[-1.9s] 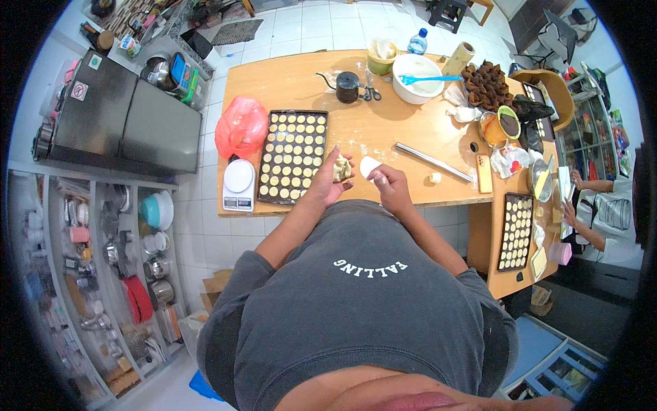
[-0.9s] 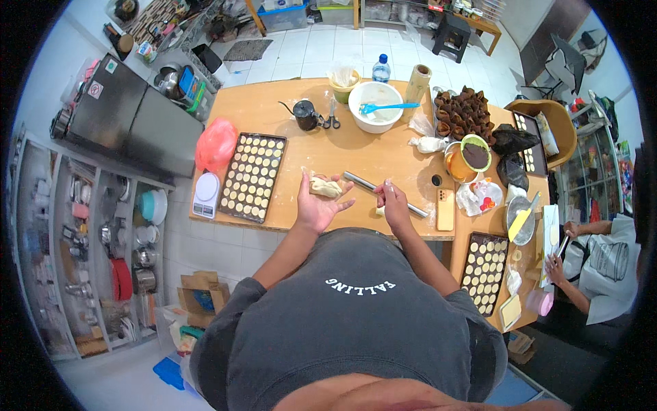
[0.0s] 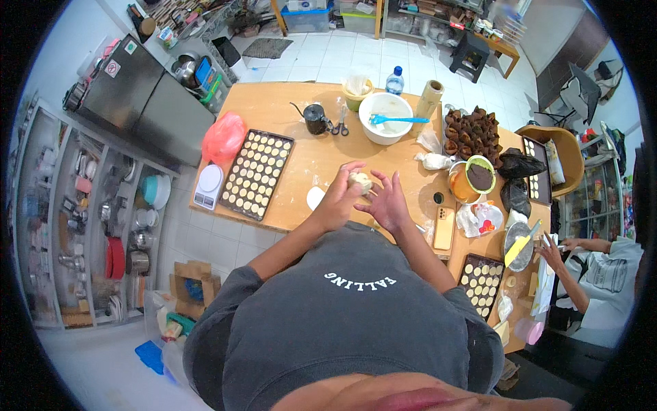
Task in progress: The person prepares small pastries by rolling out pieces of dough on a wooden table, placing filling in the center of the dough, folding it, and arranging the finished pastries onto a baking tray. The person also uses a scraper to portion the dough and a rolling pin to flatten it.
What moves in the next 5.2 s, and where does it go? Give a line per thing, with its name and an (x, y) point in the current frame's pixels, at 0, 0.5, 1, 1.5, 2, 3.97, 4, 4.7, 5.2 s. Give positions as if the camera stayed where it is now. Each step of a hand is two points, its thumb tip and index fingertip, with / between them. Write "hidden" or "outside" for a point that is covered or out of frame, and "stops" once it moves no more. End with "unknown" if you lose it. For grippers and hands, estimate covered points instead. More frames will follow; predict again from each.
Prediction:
pale dough ball: (359, 183) (386, 204) (359, 189) (338, 201) (284, 199) (292, 184) (320, 185) (360, 176) (363, 181)
left hand: (357, 185)/(357, 163) (352, 190)/(333, 154) (317, 204)/(322, 183) (323, 188)/(344, 184) (279, 183)/(286, 190) (303, 173)/(306, 172) (313, 177)/(315, 170) (345, 152)/(373, 156) (373, 157)/(366, 172)
right hand: (395, 172)/(371, 174) (392, 177)/(388, 189) (362, 193)/(359, 177) (338, 214)/(332, 190) (313, 198)/(308, 158) (343, 174)/(325, 177) (351, 172)/(331, 174) (414, 144)/(405, 123) (411, 167)/(392, 168)

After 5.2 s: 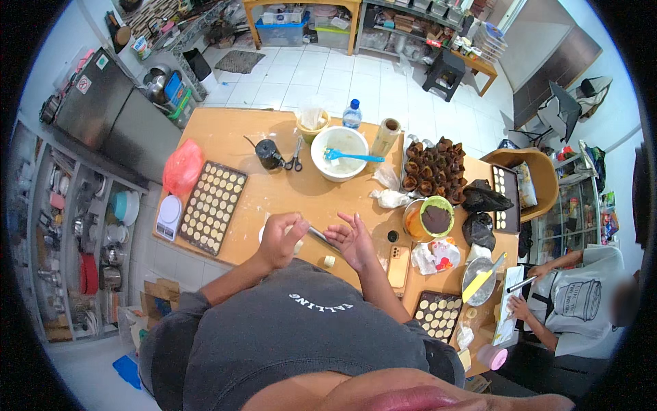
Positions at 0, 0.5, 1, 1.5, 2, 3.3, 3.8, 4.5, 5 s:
pale dough ball: (296, 244) (328, 244) (269, 215) (193, 218) (231, 236) (330, 258) (306, 254) (329, 255) (328, 258)
left hand: (305, 220)/(301, 232) (302, 238)/(300, 211) (250, 201)/(272, 211) (192, 193)/(194, 210) (182, 205)/(190, 179) (306, 263)/(304, 235) (292, 231)/(310, 237) (303, 273)/(291, 224) (296, 238)/(312, 236)
right hand: (356, 216)/(338, 215) (333, 219)/(324, 226) (276, 197)/(273, 192) (235, 193)/(228, 196) (236, 199)/(231, 220) (339, 231)/(326, 241) (332, 244)/(318, 236) (339, 227)/(316, 233) (341, 240)/(331, 246)

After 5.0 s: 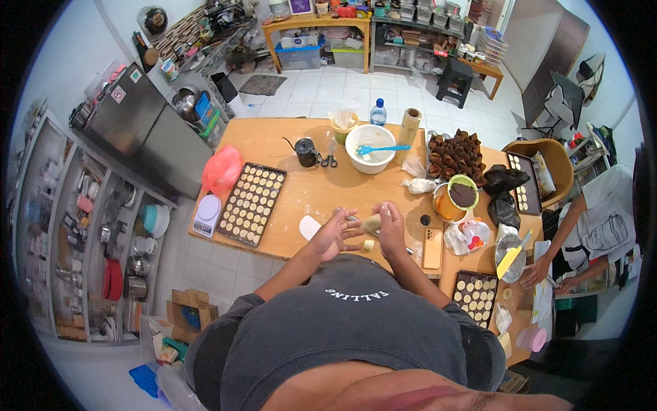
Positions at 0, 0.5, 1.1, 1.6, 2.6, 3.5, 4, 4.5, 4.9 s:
pale dough ball: (372, 223) (321, 228) (301, 231) (240, 207) (282, 213) (316, 196) (380, 226) (350, 211) (333, 200)
left hand: (341, 207)/(354, 210) (315, 203)/(317, 224) (247, 192)/(249, 176) (232, 186)/(245, 195) (236, 188)/(255, 181) (328, 192)/(328, 192) (356, 203)/(343, 187) (344, 195)/(355, 201) (340, 189)/(341, 196)
right hand: (383, 204)/(373, 211) (382, 207)/(372, 210) (302, 202)/(301, 216) (264, 185)/(259, 185) (288, 194)/(283, 202) (359, 189)/(343, 193) (396, 199)/(383, 214) (399, 200)/(372, 198) (389, 196)/(379, 199)

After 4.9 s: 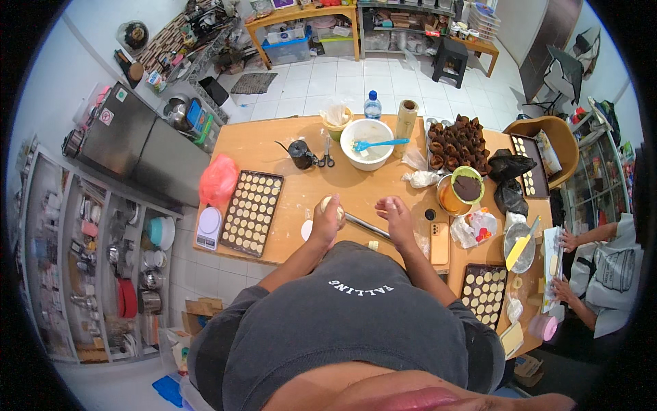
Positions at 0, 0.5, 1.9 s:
pale dough ball: (331, 209) (330, 222) (302, 246)
left hand: (336, 196)/(338, 204) (327, 215)/(329, 214) (296, 250)/(295, 242)
right hand: (388, 199)/(379, 202) (365, 216)/(361, 219) (305, 252)/(305, 256)

